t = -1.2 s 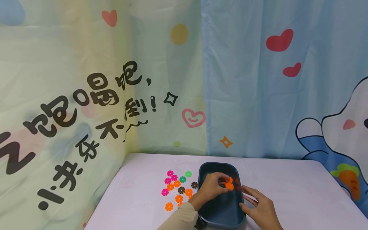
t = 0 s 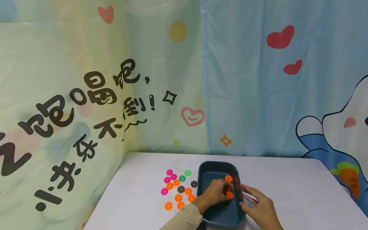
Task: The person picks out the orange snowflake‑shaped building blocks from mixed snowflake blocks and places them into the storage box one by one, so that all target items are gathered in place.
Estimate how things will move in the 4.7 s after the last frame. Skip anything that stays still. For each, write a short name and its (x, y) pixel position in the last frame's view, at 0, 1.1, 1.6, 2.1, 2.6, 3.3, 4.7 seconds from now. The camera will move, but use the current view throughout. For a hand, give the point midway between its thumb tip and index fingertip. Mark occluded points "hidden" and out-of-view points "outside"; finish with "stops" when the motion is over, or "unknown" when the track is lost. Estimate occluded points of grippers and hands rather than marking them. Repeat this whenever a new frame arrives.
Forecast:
left hand: (234, 191) (234, 191) (233, 190) (230, 185) (224, 179) (208, 170) (183, 179)

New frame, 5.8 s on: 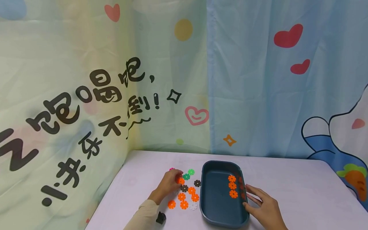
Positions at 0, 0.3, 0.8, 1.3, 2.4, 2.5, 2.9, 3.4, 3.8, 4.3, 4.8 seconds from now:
orange snowflake block: (181, 181) (180, 181) (179, 182) (180, 180) (196, 178) (198, 179) (205, 183) (213, 188) (223, 190) (231, 191) (236, 196)
left hand: (187, 177) (188, 178) (187, 180) (187, 177) (201, 175) (203, 176) (210, 179) (218, 185) (228, 187) (236, 188) (240, 192)

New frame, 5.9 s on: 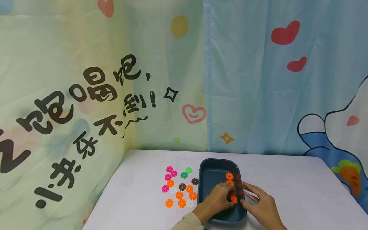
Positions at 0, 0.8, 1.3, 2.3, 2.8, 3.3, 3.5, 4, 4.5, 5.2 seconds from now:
left hand: (238, 195) (237, 197) (237, 197) (235, 194) (235, 194) (223, 181) (215, 179) (192, 172) (177, 179) (180, 179)

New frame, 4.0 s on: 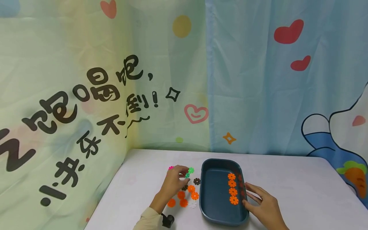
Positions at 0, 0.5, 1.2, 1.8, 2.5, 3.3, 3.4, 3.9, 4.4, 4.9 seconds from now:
orange snowflake block: (172, 183) (172, 183) (175, 182) (177, 182) (178, 181) (177, 180) (177, 180) (178, 181) (179, 180) (182, 177)
left hand: (193, 172) (179, 179) (182, 179) (183, 179) (184, 178) (184, 178) (183, 179) (183, 180) (185, 178) (187, 175)

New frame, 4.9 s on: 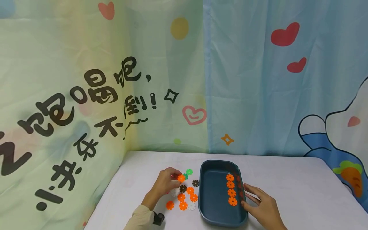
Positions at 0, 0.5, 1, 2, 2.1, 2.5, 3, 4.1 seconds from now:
orange snowflake block: (181, 178) (188, 177) (196, 179) (214, 185) (216, 186) (224, 190) (229, 197) (234, 211)
left hand: (186, 177) (192, 175) (200, 177) (217, 183) (219, 184) (226, 187) (232, 194) (236, 207)

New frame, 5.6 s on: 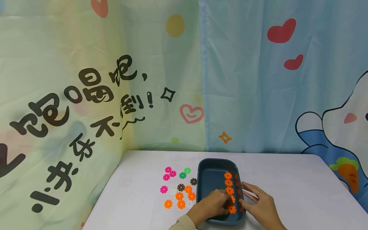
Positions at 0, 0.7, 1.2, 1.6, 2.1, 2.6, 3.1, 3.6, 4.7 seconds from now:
orange snowflake block: (188, 189) (188, 189) (188, 189) (188, 189) (188, 189) (188, 189) (190, 189) (190, 188) (190, 174)
left hand: (233, 205) (226, 194) (209, 184) (197, 180) (194, 187) (195, 187) (195, 187) (195, 186) (195, 172)

